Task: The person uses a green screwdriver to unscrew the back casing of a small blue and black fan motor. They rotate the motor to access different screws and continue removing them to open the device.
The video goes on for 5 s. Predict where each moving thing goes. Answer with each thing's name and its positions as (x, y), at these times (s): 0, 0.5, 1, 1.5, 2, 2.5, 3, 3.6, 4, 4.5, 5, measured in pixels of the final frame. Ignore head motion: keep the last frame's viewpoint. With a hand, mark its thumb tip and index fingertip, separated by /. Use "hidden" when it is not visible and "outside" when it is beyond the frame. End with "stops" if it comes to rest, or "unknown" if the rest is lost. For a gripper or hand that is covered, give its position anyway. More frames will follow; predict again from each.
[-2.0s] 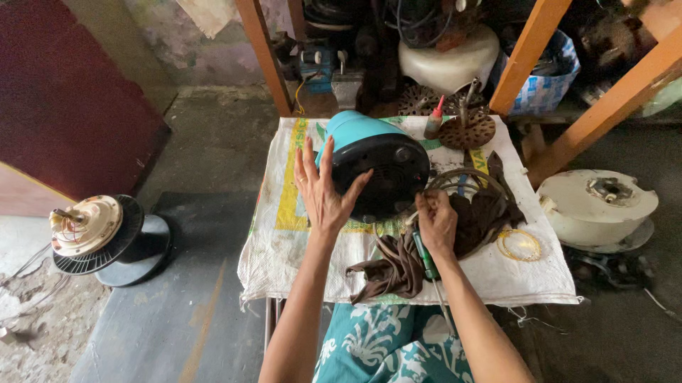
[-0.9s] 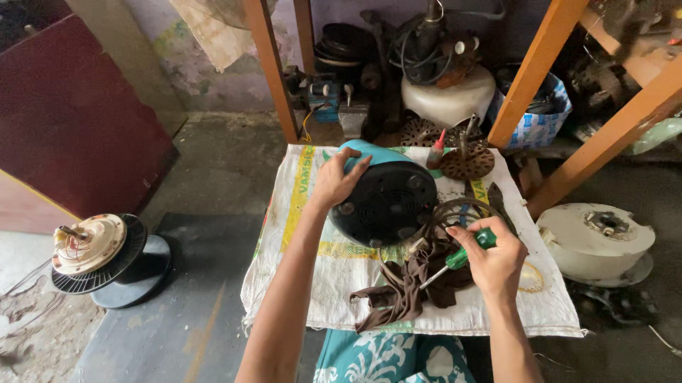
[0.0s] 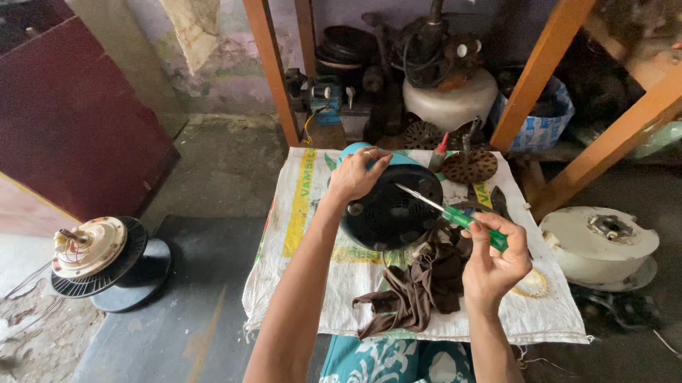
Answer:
green-handled screwdriver: (453, 215) (431, 212) (428, 210) (423, 211) (416, 216) (422, 215) (458, 223) (421, 222) (416, 223) (412, 218) (448, 218)
left hand: (389, 159)/(385, 155) (388, 159)/(383, 154) (388, 159)/(383, 155) (389, 158)/(383, 153) (388, 159)/(383, 155) (386, 158)/(382, 153) (376, 162)/(374, 158) (377, 163)/(377, 157) (378, 163)/(378, 156) (378, 163)/(378, 156) (375, 165)/(366, 149)
right hand: (475, 220)/(485, 220) (440, 220)/(455, 223) (424, 218)/(449, 210) (426, 220)/(437, 215) (417, 230)/(426, 219) (427, 232)/(433, 222) (475, 243)/(484, 234) (425, 239)/(438, 229) (419, 239)/(431, 228) (413, 231)/(426, 222) (486, 236)/(475, 233)

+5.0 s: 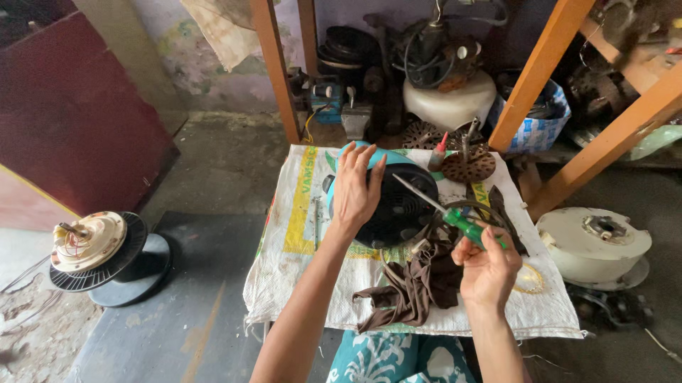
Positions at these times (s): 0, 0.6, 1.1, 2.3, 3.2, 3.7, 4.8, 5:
green-handled screwdriver: (452, 216) (413, 221) (409, 249) (397, 256) (436, 226) (432, 224) (406, 264) (408, 265)
left hand: (382, 162)/(373, 147) (382, 163)/(409, 160) (384, 180)/(396, 206) (373, 191)/(387, 216) (411, 199)/(417, 185) (410, 226)/(415, 212) (387, 194)/(399, 213) (388, 193)/(399, 216)
right hand: (490, 233)/(479, 230) (437, 242)/(414, 234) (423, 248)/(407, 272) (403, 257)/(394, 278) (437, 233)/(439, 235) (442, 234)/(445, 216) (416, 275)/(400, 280) (416, 276)/(402, 288)

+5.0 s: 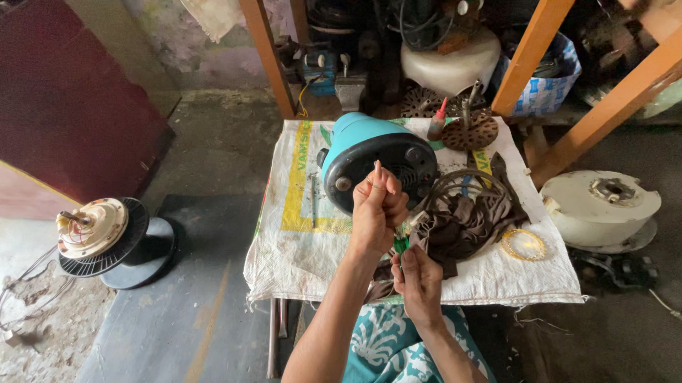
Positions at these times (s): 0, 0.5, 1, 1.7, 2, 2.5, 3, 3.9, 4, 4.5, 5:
green-handled screwdriver: (399, 240) (392, 224) (389, 211) (412, 200) (413, 203) (400, 199) (398, 190) (401, 188) stops
left hand: (374, 167)/(386, 191) (367, 160)/(376, 182) (339, 137)/(355, 173) (383, 144)/(355, 99) (383, 180)/(379, 124) (382, 174)/(369, 130) stops
right hand: (407, 251)/(395, 264) (405, 227)/(392, 246) (393, 217)/(394, 228) (416, 212)/(425, 208) (417, 217)/(426, 205) (403, 212)/(412, 200) (399, 202)/(407, 192) (404, 194)/(418, 187) (403, 191)/(426, 182) (414, 193)/(428, 192) (406, 197)/(417, 185)

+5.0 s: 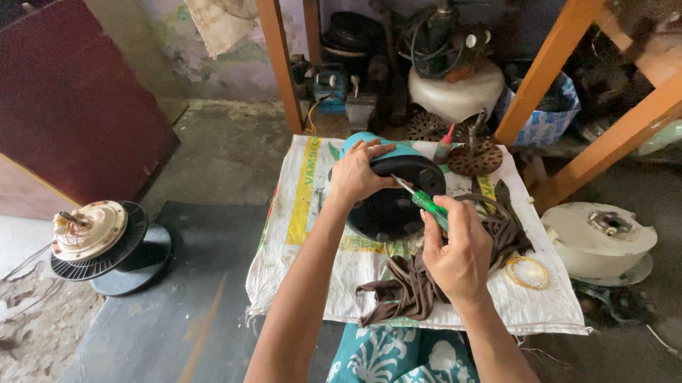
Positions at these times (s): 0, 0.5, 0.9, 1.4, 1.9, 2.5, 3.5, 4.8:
green-handled screwdriver: (422, 200) (427, 196) (422, 202) (421, 202) (425, 200) (426, 200) (420, 202) (491, 162)
left hand: (401, 186)/(391, 144) (399, 187)/(390, 145) (398, 187)/(390, 145) (401, 187)/(390, 145) (399, 188)/(391, 144) (399, 186)/(391, 145) (386, 166)/(387, 147) (370, 202)/(350, 141)
right hand: (426, 212)/(438, 201) (432, 206)/(463, 182) (427, 218)/(433, 205) (429, 219)/(433, 206) (430, 202)/(441, 207) (429, 215)/(431, 207) (422, 204)/(433, 210) (477, 182)/(473, 173)

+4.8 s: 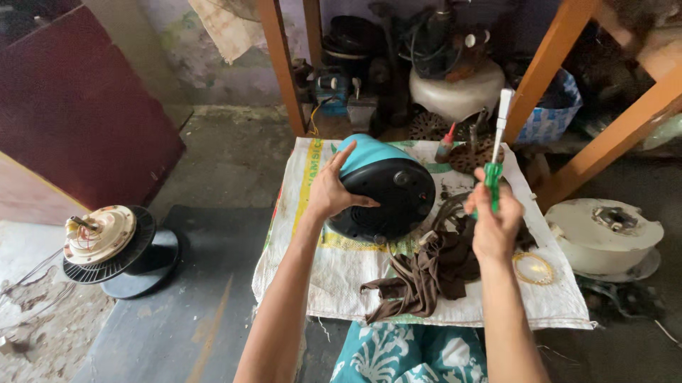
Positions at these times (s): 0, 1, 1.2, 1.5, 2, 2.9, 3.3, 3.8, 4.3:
blue and black motor unit: (382, 190) (391, 196) (390, 192) (381, 194) (379, 196) (386, 202) (381, 201) (383, 200) (392, 200)
green-handled screwdriver: (494, 165) (463, 194) (460, 193) (451, 178) (449, 178) (438, 180) (447, 205) (420, 232) (431, 217)
left hand: (373, 206)/(353, 146) (364, 189)/(359, 152) (358, 193)/(355, 155) (344, 194)/(341, 160) (344, 199)/(338, 165) (395, 217)/(383, 149) (383, 204)/(366, 153) (382, 201)/(359, 155) (401, 202)/(373, 154)
right hand: (480, 185)/(476, 177) (458, 208)/(456, 206) (454, 207)/(452, 206) (444, 194)/(444, 196) (441, 192)/(441, 195) (432, 193)/(441, 178) (450, 215)/(458, 202) (426, 244)/(431, 235) (435, 225)/(441, 219)

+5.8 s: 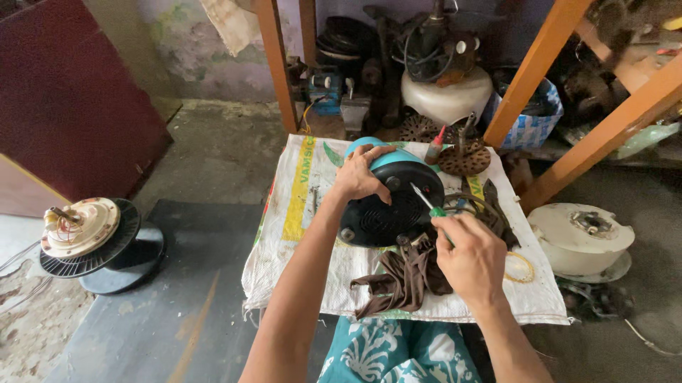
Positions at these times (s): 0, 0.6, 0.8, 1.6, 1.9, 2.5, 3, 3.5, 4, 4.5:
blue and black motor unit: (389, 194) (390, 194) (387, 196) (370, 197) (369, 198) (376, 195) (376, 197) (378, 197) stops
green-handled screwdriver: (437, 213) (439, 206) (438, 206) (412, 202) (406, 197) (417, 198) (420, 199) (419, 199) (417, 199) (433, 195)
left hand: (386, 203)/(393, 147) (388, 205)/(394, 149) (384, 206)/(389, 150) (363, 211)/(350, 155) (362, 212)/(344, 156) (381, 198)/(376, 146) (382, 198)/(378, 148) (384, 198)/(378, 149) (385, 198)/(377, 148) (406, 192)/(410, 176)
right hand: (441, 231)/(438, 220) (440, 213)/(446, 202) (440, 210)/(446, 205) (416, 207)/(422, 200) (409, 200)/(414, 195) (421, 202)/(427, 199) (420, 209)/(429, 197) (427, 212)/(423, 198) (422, 209)/(423, 202) (438, 199)/(441, 198)

